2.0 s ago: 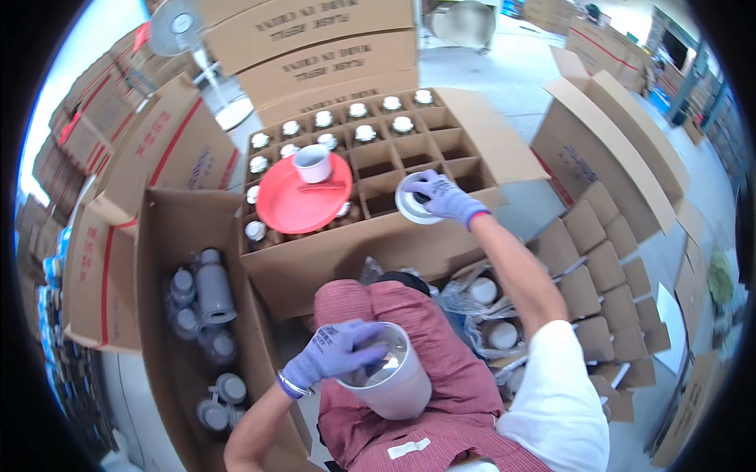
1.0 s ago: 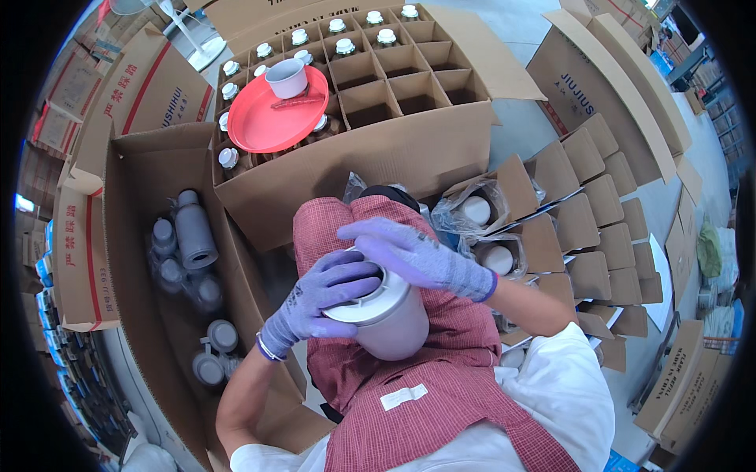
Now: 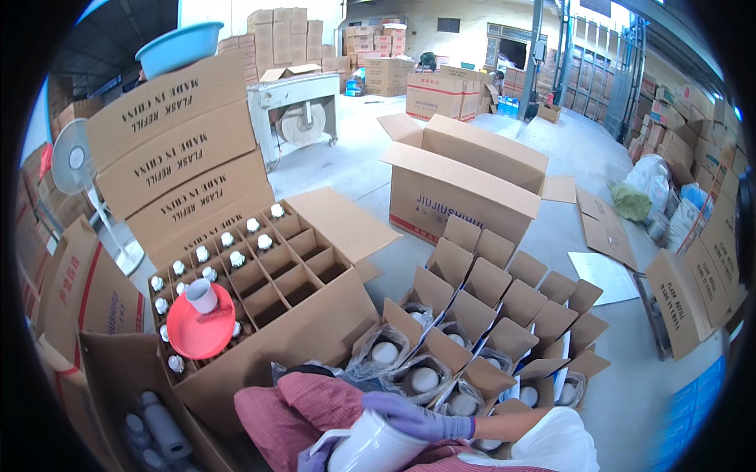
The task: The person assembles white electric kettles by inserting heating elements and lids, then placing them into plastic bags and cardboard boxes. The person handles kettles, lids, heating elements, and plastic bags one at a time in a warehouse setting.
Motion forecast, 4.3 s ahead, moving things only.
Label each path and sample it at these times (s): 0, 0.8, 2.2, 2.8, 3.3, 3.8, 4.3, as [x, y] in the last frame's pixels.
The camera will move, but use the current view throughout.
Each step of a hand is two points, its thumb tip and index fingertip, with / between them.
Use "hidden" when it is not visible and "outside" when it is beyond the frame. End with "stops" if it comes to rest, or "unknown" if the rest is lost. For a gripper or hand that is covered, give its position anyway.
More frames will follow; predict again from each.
white flask with handle: [373, 446] [333, 389] [164, 379] [216, 362] [202, 361] [179, 363] [171, 371]
white cup cap: [202, 296] [202, 296] [202, 293] [273, 378] [261, 372] [247, 373] [233, 406]
left hand: [337, 442]/[346, 430] [292, 401]/[296, 394] [175, 417]/[176, 393] [233, 400]/[225, 382] [241, 393]/[214, 381] [205, 403]/[198, 379] [193, 413]/[185, 391]
right hand: [388, 420]/[365, 402] [335, 356]/[319, 342] [212, 310]/[213, 291] [277, 390]/[270, 353] [270, 382]/[269, 339] [254, 391]/[244, 359] [250, 410]/[238, 374]

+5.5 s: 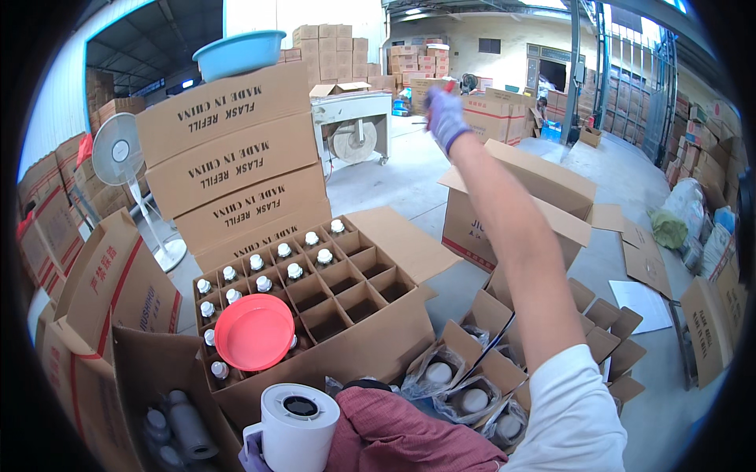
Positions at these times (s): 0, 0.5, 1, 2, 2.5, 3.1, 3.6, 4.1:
white flask with handle: [297, 434] [308, 434] [304, 441] [337, 428] [368, 460] [377, 454] stops
white round base with black center: [300, 406] [313, 413] [312, 423] hidden hidden [363, 425] stops
red two-pronged wrench: [448, 90] [447, 103] [319, 391] [263, 317] [267, 332] stops
clear plastic bag: hidden hidden outside outside outside outside [218, 431] [294, 345]
left hand: [252, 434]/[264, 428] [256, 434]/[270, 430] [258, 424]/[276, 425] [327, 467]/[320, 451] outside outside [200, 418]/[203, 403] [285, 375]/[283, 364]
right hand: [428, 90]/[427, 97] [429, 104]/[429, 111] [333, 399]/[322, 405] [270, 325]/[271, 314] [355, 435]/[329, 432] [353, 415]/[336, 415] [259, 422]/[248, 397] [299, 291]/[291, 300]

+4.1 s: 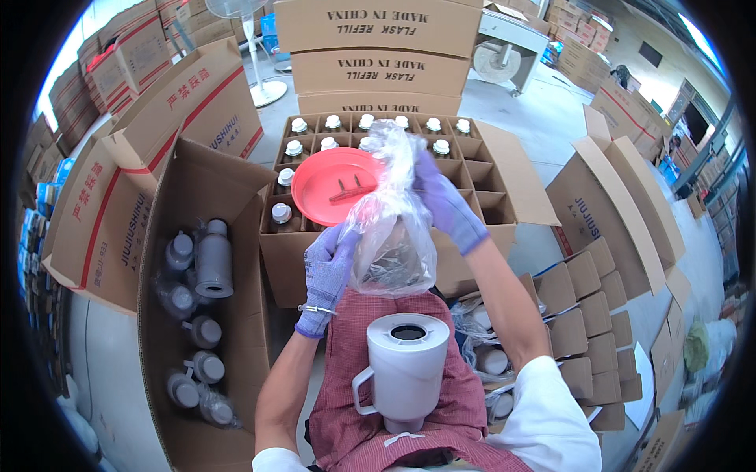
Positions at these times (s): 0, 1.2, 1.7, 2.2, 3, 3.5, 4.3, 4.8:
white flask with handle: [406, 369] [406, 369] [394, 383] [446, 328] [636, 425] [599, 426] hidden hidden
white cup cap: [404, 422] [404, 422] [423, 409] [448, 388] [633, 451] hidden hidden hidden
clear plastic bag: [392, 218] [449, 323] [412, 371] [451, 301] [643, 420] [603, 423] hidden hidden
left hand: [359, 246]/[361, 233] [345, 359]/[356, 348] [341, 407]/[331, 403] [401, 343]/[390, 302] [475, 386]/[491, 381] [440, 360]/[456, 354] [189, 373]/[181, 371] [204, 341]/[199, 321]
right hand: [420, 165]/[402, 171] [433, 363]/[436, 349] [425, 415]/[427, 400] [423, 420]/[460, 374] [633, 441]/[656, 437] [600, 433]/[614, 414] [528, 324]/[526, 300] [503, 332]/[493, 304]

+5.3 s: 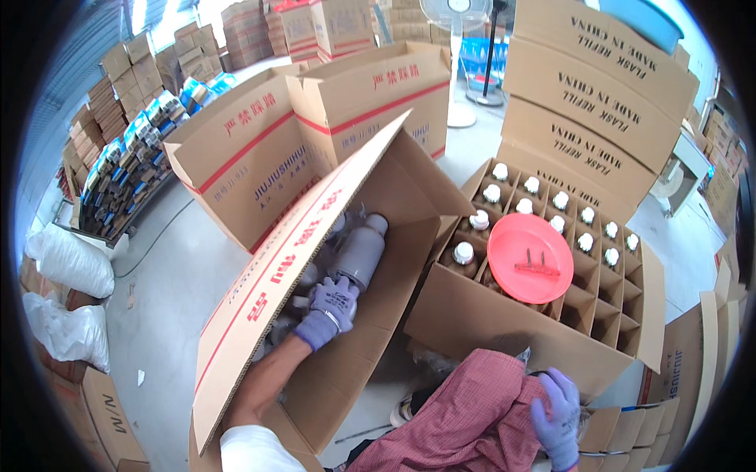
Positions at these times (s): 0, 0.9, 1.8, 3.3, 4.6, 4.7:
white flask with handle: [365, 292] [579, 368] [505, 455] [546, 455] stops
white cup cap: [351, 297] [546, 417] [579, 289] stops
white round base with black center: hidden hidden [505, 437] [564, 382] [611, 327] [611, 327]
silver glass flask liner: [611, 258] [611, 258] [611, 258] [611, 258] [575, 338] [572, 339]
left hand: [348, 318]/[348, 294] [514, 424]/[522, 374] [495, 415]/[506, 413] [549, 418]/[582, 391] [575, 363]/[583, 288] [571, 366]/[581, 287]
right hand: [538, 404]/[547, 378] [635, 365]/[624, 364] [530, 465]/[539, 436] [565, 401]/[582, 368] [615, 355]/[600, 346] [602, 364]/[584, 357]

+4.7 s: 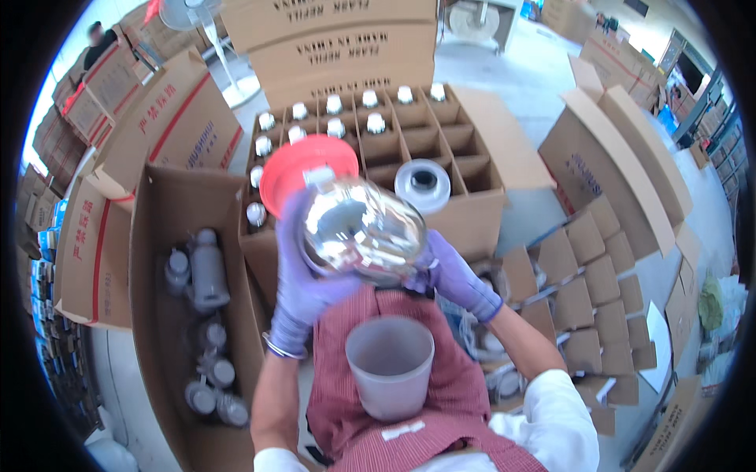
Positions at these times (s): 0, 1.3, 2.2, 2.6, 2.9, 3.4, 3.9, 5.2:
white flask with handle: [390, 368] [346, 341] [376, 355] [389, 375] [383, 377] [383, 377] [386, 380] [428, 407]
white round base with black center: [422, 185] [422, 185] [422, 185] [406, 188] [338, 246] [325, 267] [374, 351] [488, 394]
silver glass flask liner: [363, 231] [422, 352] [369, 340] [380, 349] [377, 364] [377, 364] hidden hidden
left hand: [351, 266]/[300, 193] [345, 350]/[332, 328] [361, 368]/[370, 323] [379, 356]/[394, 329] [347, 277]/[337, 237] [318, 296]/[317, 253] [362, 389]/[374, 344] [395, 374]/[402, 376]
right hand: [427, 230]/[404, 234] [375, 368]/[380, 292] [428, 320]/[423, 295] [408, 195]/[396, 177] [354, 253]/[353, 217] [338, 282]/[332, 247] [390, 312]/[378, 298] [481, 377]/[462, 348]

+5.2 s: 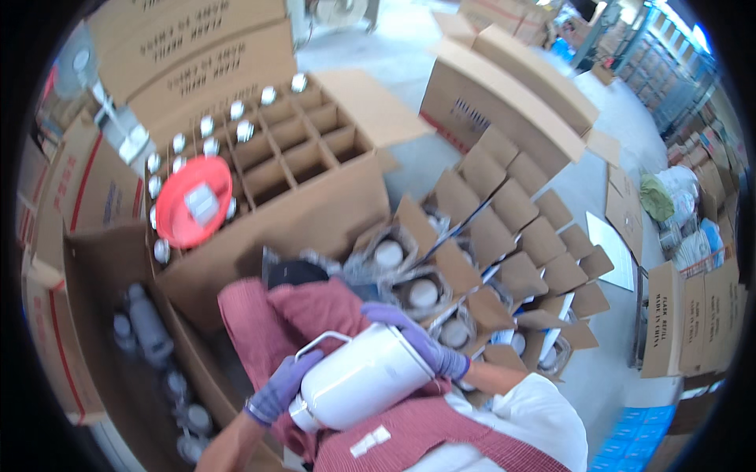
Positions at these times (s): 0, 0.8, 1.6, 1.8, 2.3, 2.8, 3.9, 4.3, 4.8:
red two-pronged wrench: [178, 210] [178, 210] [178, 210] [178, 210] [178, 210] [178, 210] [234, 287] [277, 257] [197, 246]
white flask with handle: [364, 378] [297, 313] [228, 311] [158, 281] [132, 245] [149, 239] [237, 323] [224, 294] [226, 312]
white cup cap: [201, 203] [201, 203] [201, 203] [202, 204] [188, 247] [220, 258] [181, 316] [168, 338] hidden
white round base with black center: [411, 347] [328, 274] [231, 275] hidden hidden hidden [246, 295] [238, 291] [228, 287]
left hand: [321, 354]/[334, 355] [252, 290]/[268, 288] [186, 312]/[203, 298] [154, 323]/[158, 298] [150, 285]/[154, 257] [162, 288]/[166, 261] [196, 312]/[213, 313] [204, 314]/[196, 297] [181, 302]/[202, 301]
right hand: [399, 332]/[373, 309] [341, 328]/[291, 255] [253, 294]/[211, 254] [209, 213]/[190, 177] [197, 265]/[182, 225] [216, 251]/[217, 247] [259, 286]/[239, 284] [269, 243]/[273, 257] [229, 260]/[220, 265]

